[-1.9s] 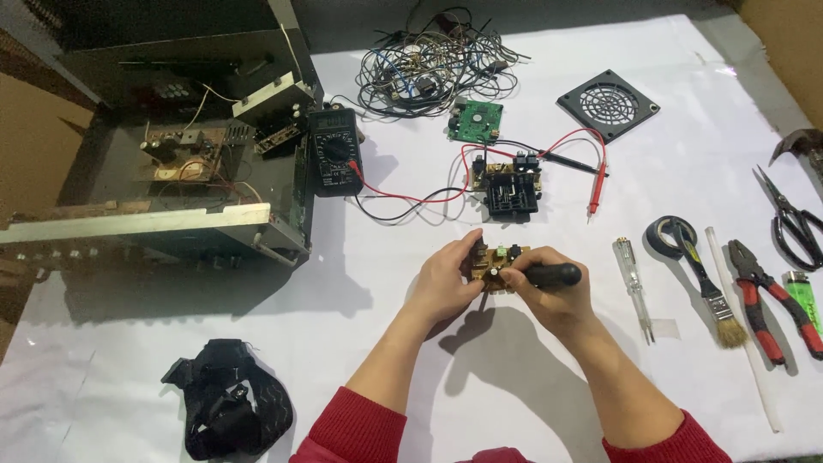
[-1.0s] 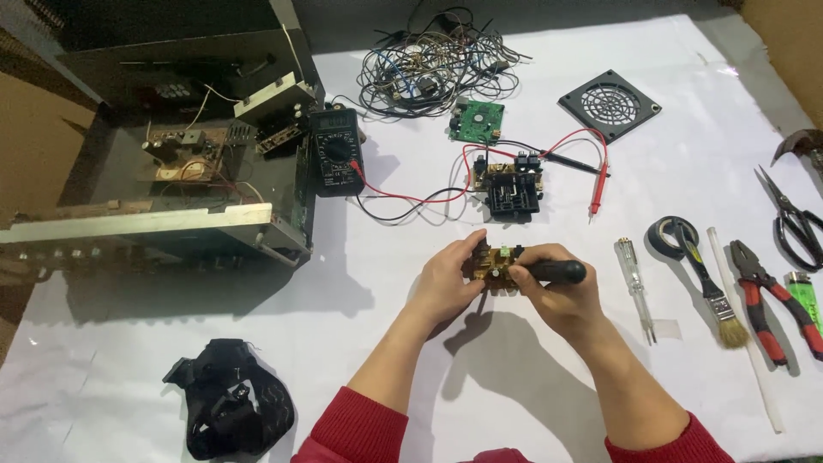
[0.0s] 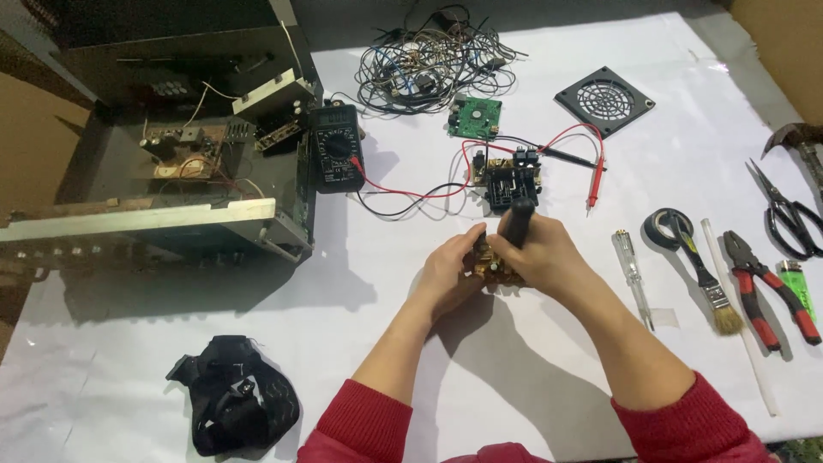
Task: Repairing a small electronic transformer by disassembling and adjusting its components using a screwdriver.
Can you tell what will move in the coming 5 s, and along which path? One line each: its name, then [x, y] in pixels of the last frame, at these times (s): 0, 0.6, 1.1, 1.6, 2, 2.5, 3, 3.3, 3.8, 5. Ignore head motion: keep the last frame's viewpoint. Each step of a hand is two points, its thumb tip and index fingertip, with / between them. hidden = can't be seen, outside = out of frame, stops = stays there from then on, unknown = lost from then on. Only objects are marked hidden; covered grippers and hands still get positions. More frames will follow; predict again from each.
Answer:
black-handled screwdriver: [513, 229] [579, 248] [584, 270] [580, 277] [571, 278] [576, 262] [566, 262] [559, 273] [574, 273] [568, 282]
left hand: [478, 280]/[482, 223] [477, 278]/[482, 223] [475, 274]/[474, 221] [471, 270]/[469, 221] [467, 266]/[461, 216] [467, 265]/[465, 222] [474, 267]/[469, 222] stops
right hand: [489, 236]/[502, 240] [538, 246]/[546, 250] [547, 258]/[552, 258] [550, 265]/[546, 267] [537, 266]/[537, 264] [544, 249]/[543, 252] [531, 250]/[535, 260] [519, 257]/[523, 269] [534, 257]/[535, 271] [527, 268]/[530, 287]

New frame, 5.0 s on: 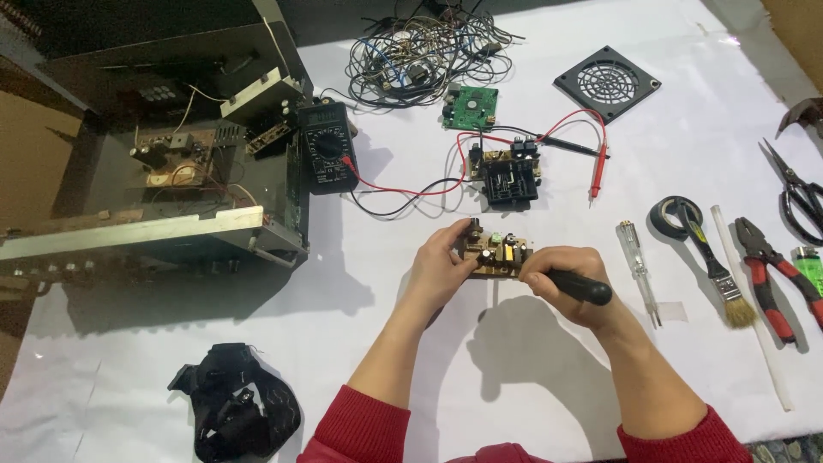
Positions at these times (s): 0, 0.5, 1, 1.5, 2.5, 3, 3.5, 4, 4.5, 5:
black-handled screwdriver: [566, 282] [585, 270] [570, 279] [579, 271] [595, 270] [622, 247] [600, 248] [598, 242] [605, 236] [603, 244]
right hand: [523, 268]/[528, 287] [549, 253]/[548, 273] [529, 262]/[531, 276] [538, 254]/[538, 274] [552, 255]/[557, 275] [592, 227]/[585, 248] [566, 231]/[559, 246] [564, 232]/[560, 238] [571, 230]/[579, 227] [568, 234]/[570, 243]

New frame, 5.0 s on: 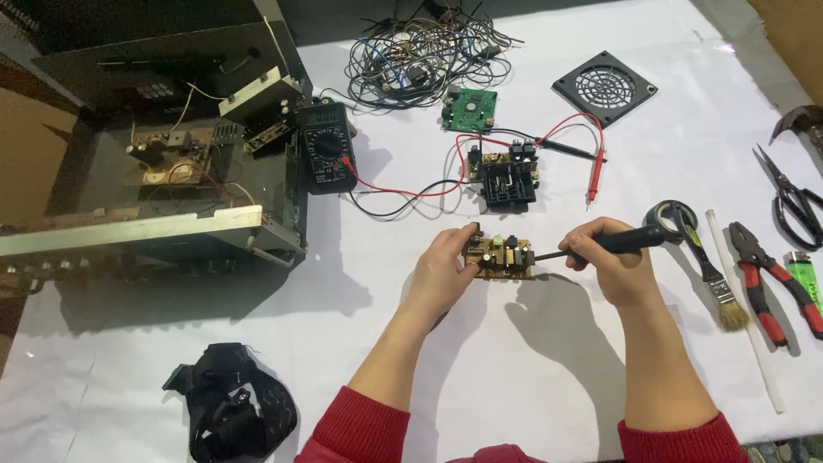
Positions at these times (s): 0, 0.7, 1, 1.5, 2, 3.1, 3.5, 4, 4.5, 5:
black-handled screwdriver: [601, 246] [602, 241] [604, 241] [609, 241] [610, 242] [611, 240] [611, 242] [616, 236] [608, 237] [605, 239]
left hand: [471, 270]/[472, 226] [481, 278]/[477, 229] [482, 270]/[473, 230] [491, 271]/[470, 229] [487, 265]/[471, 229] stops
right hand: [566, 236]/[568, 245] [573, 230]/[577, 238] [572, 230]/[575, 239] [580, 228]/[582, 239] [581, 229]/[588, 243] [579, 231]/[589, 244] [577, 234]/[587, 245] [595, 220]/[603, 234] [580, 222]/[585, 233] [573, 225]/[581, 236]

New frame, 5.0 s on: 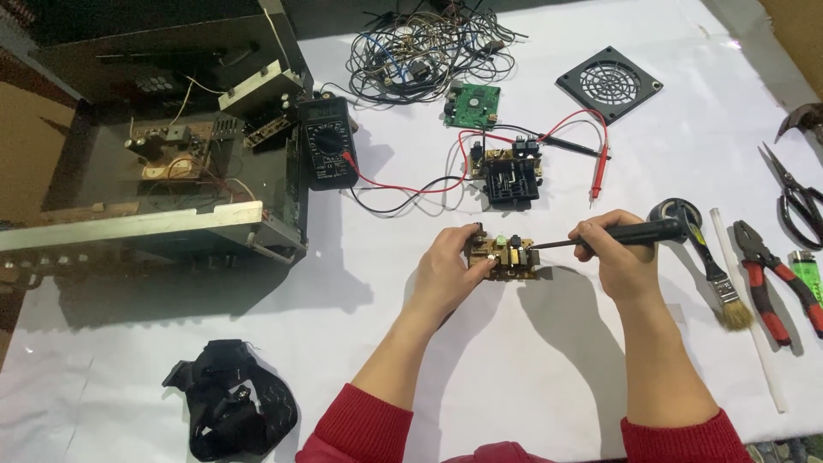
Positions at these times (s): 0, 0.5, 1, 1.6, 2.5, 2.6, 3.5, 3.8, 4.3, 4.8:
left hand: [490, 261]/[474, 227] [490, 263]/[474, 228] [490, 262]/[474, 228] [491, 263]/[474, 227] [475, 268]/[466, 228] [475, 268]/[468, 228] [471, 279]/[480, 229] stops

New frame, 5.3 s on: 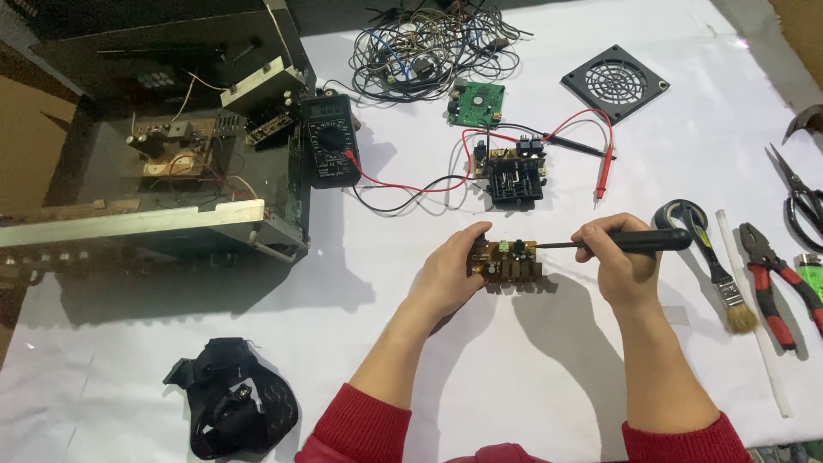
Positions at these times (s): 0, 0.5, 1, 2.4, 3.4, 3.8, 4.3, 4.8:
black-handled screwdriver: [612, 242] [608, 242] [614, 244] [598, 250] [606, 249] [590, 256] [586, 254] [582, 258]
right hand: [583, 224]/[586, 234] [576, 226]/[580, 234] [585, 226]/[590, 239] [566, 234]/[571, 245] [573, 228]/[576, 240] [555, 238]/[558, 246] stops

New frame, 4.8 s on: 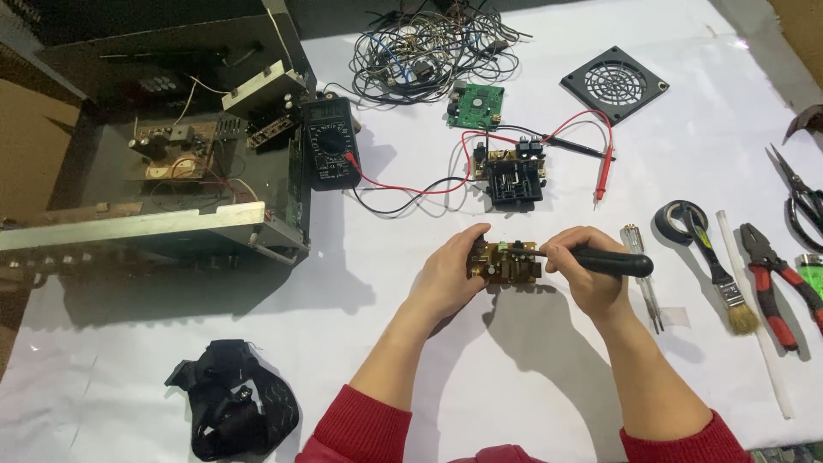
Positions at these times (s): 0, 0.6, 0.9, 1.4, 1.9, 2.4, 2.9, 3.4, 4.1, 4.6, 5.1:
black-handled screwdriver: [581, 260] [564, 265] [556, 266] [574, 268] [564, 271] [550, 285] [550, 286] [551, 288] [552, 288] [555, 287] [563, 283]
right hand: [549, 241]/[553, 252] [532, 263]/[536, 258] [525, 262]/[529, 258] [538, 259]/[546, 260] [531, 263]/[538, 262] [514, 276]/[517, 275] [514, 280]/[515, 279] [515, 280]/[516, 278] [515, 283]/[516, 281] [519, 280]/[520, 278] [527, 278]/[526, 273]

